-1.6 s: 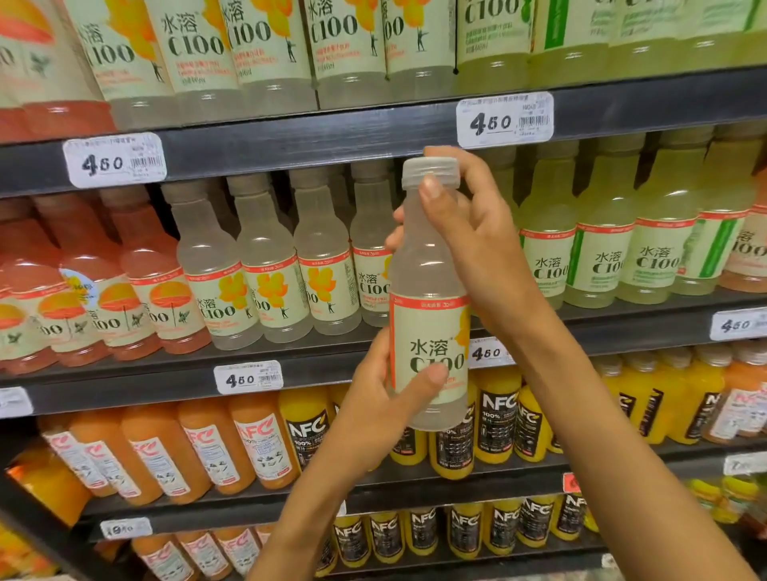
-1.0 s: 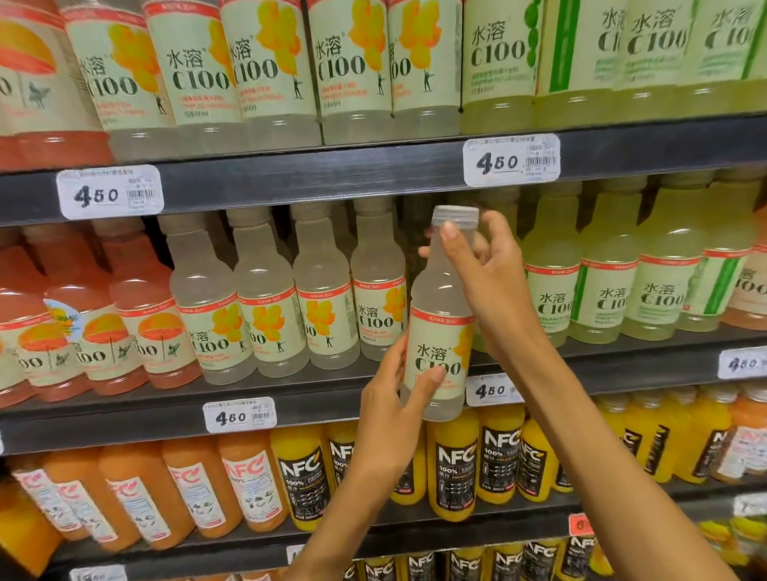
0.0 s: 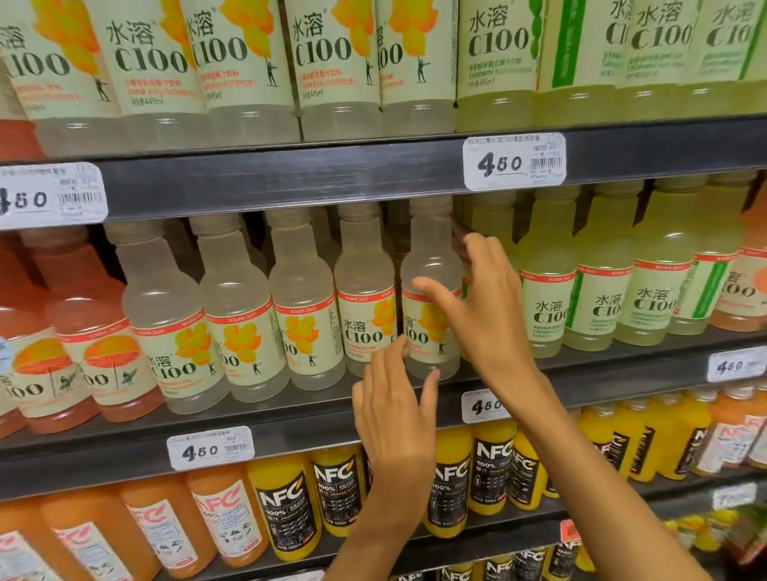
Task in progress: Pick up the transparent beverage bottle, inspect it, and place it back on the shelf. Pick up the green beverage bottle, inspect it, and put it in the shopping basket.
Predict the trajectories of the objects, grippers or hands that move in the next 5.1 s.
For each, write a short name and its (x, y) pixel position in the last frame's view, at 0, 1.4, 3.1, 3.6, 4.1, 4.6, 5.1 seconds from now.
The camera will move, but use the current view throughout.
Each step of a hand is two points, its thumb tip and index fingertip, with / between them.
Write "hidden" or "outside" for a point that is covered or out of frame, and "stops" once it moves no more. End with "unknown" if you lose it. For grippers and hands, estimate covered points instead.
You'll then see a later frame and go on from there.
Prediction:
transparent C100 bottle with yellow fruit label: (430, 297) (445, 290) stops
green C100 beverage bottle: (491, 240) (519, 294) (616, 397) (642, 392) (672, 386) (702, 399) (682, 379)
left hand: (436, 376)/(406, 343) (524, 361)/(464, 315) (586, 396)/(660, 411) unknown
right hand: (417, 275)/(448, 244) (492, 224)/(525, 235) (554, 225)/(509, 236) unknown

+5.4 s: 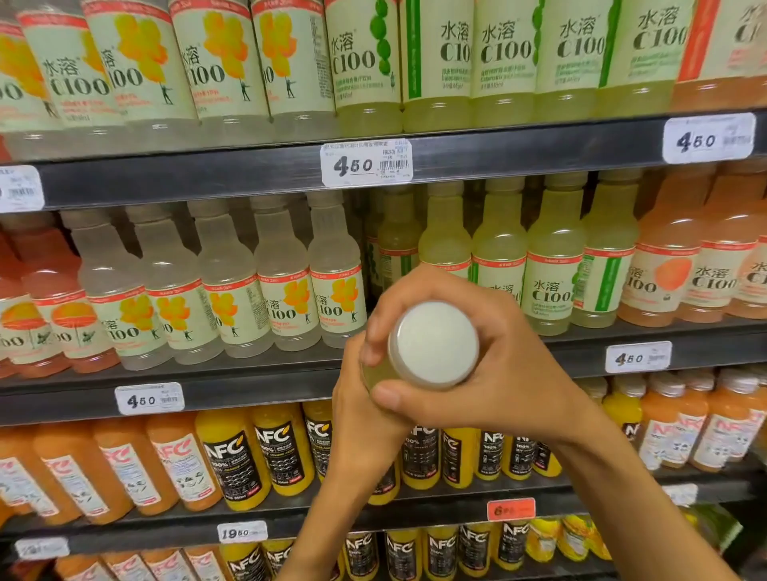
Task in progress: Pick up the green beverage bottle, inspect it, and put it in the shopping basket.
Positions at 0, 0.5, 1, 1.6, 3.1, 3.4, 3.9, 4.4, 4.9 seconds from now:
green C100 beverage bottle: (413, 353) (443, 400) (414, 348) (409, 355) (418, 348) (418, 340) (446, 361) (426, 362) (412, 362)
right hand: (366, 385)/(375, 323) (416, 244)/(390, 249) (421, 199)/(386, 223) (401, 197)/(372, 212) (410, 197)/(379, 210) (405, 201)/(397, 215) (399, 247)/(390, 268) (395, 244)/(383, 272) (434, 208)/(364, 254)

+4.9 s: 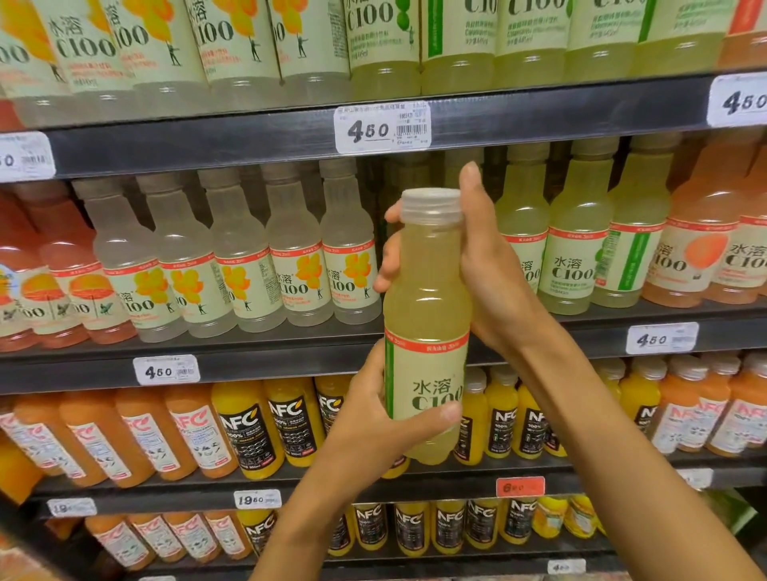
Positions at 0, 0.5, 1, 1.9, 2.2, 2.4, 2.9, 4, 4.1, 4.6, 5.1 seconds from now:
green C100 beverage bottle: (427, 335) (418, 346) (434, 325) (428, 321) (422, 308) (413, 315) (410, 303) (424, 319) (425, 319) (394, 326) (433, 327)
left hand: (464, 415)/(435, 338) (448, 418)/(421, 335) (442, 391)/(445, 348) (397, 344)/(479, 366) (373, 321)/(426, 318) (376, 329)/(432, 322) (361, 319)/(422, 317) (425, 376)/(445, 361) (444, 407)/(440, 360) (414, 393)/(392, 316) (460, 415)/(444, 345)
right hand: (454, 174)/(378, 223) (434, 243)/(381, 282) (464, 180)/(425, 199) (426, 180)/(388, 202) (413, 187)/(404, 198) (400, 189)/(387, 214) (398, 176)/(385, 198) (429, 178)/(410, 196) (430, 171)/(402, 186) (395, 327)/(374, 267) (417, 174)/(394, 201)

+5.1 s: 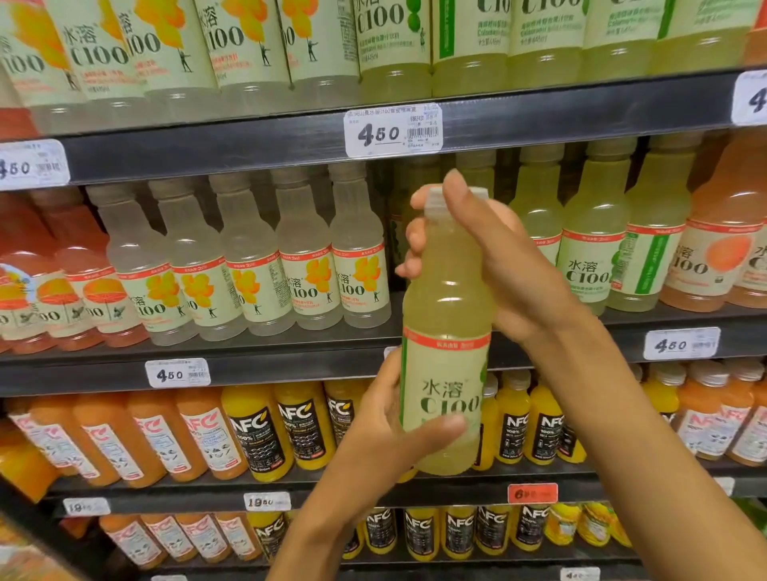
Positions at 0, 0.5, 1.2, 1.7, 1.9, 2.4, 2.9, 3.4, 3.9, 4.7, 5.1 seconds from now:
green C100 beverage bottle: (446, 335) (462, 318) (449, 295) (435, 264) (426, 253) (417, 250) (414, 246) stops
green C100 beverage bottle: hidden hidden hidden (475, 240) (475, 240) (475, 240) (475, 240) (471, 242) (471, 270) (476, 305) (478, 312)
left hand: (473, 424)/(457, 352) (439, 336)/(496, 333) (490, 359)/(429, 303) (464, 320)/(400, 270) (455, 311)/(399, 262) (442, 318)/(386, 273) (438, 310)/(384, 277) (430, 310)/(390, 272) (503, 348)/(446, 286) (460, 330)/(493, 331) (428, 328)/(477, 332)
right hand: (429, 178)/(405, 205) (469, 172)/(428, 189) (431, 200)/(446, 182) (411, 186)/(436, 188) (402, 179)/(440, 189) (393, 206)/(429, 210) (422, 210)/(440, 205) (458, 203)/(475, 214) (460, 190)/(473, 171) (491, 171)/(459, 192) (499, 150)/(467, 185)

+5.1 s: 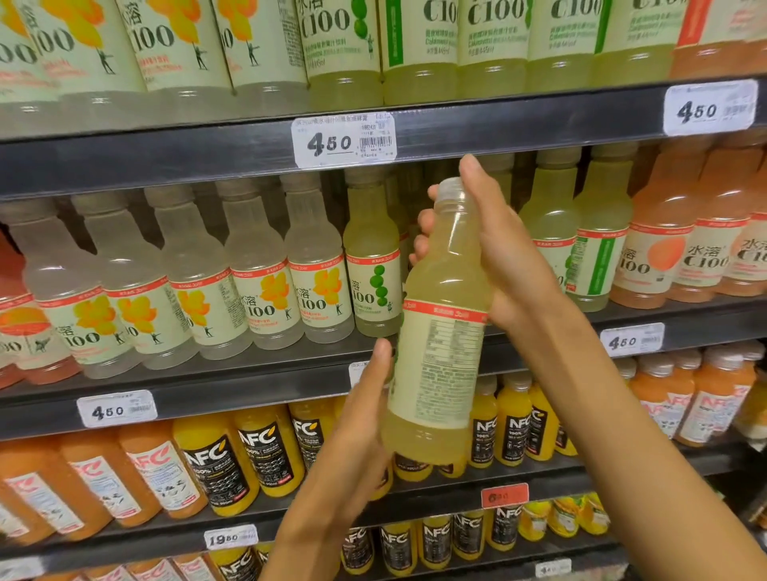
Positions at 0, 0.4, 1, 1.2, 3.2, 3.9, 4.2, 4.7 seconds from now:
green C100 beverage bottle: (441, 326) (428, 339) (423, 340) (426, 344) (445, 320) (423, 335) (449, 341) (441, 350)
left hand: (391, 346)/(442, 344) (398, 343)/(483, 376) (387, 351)/(483, 380) (385, 363)/(468, 382) (423, 356)/(445, 331) (444, 388)/(408, 313) (470, 439)/(450, 356) (453, 408)/(454, 364)
right hand: (453, 161)/(423, 196) (439, 166)/(405, 191) (422, 173)/(388, 198) (409, 180)/(398, 203) (459, 157)/(428, 180) (405, 314)/(395, 274) (416, 272)/(412, 228) (438, 187)/(419, 213)

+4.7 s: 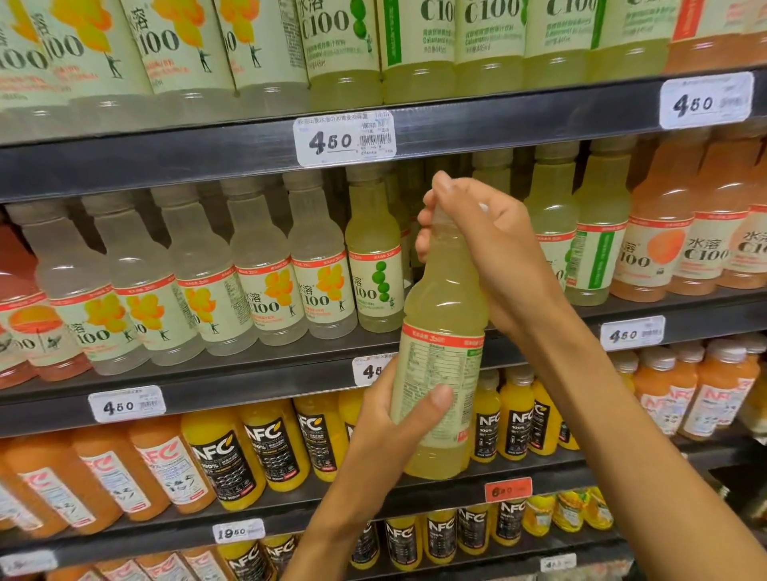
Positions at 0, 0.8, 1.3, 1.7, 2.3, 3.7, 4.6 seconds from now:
green C100 beverage bottle: (441, 341) (439, 350) (439, 339) (447, 328) (445, 358) (450, 352) (435, 321)
left hand: (454, 397)/(454, 356) (406, 350)/(490, 386) (430, 381)/(456, 366) (412, 338)/(490, 357) (424, 367)/(493, 367) (474, 472)/(465, 387) (398, 345)/(440, 329)
right hand: (437, 182)/(419, 208) (446, 183)/(418, 193) (430, 193)/(419, 200) (442, 177)/(430, 185) (425, 242)/(407, 267) (442, 235)/(413, 201) (409, 191)/(409, 186)

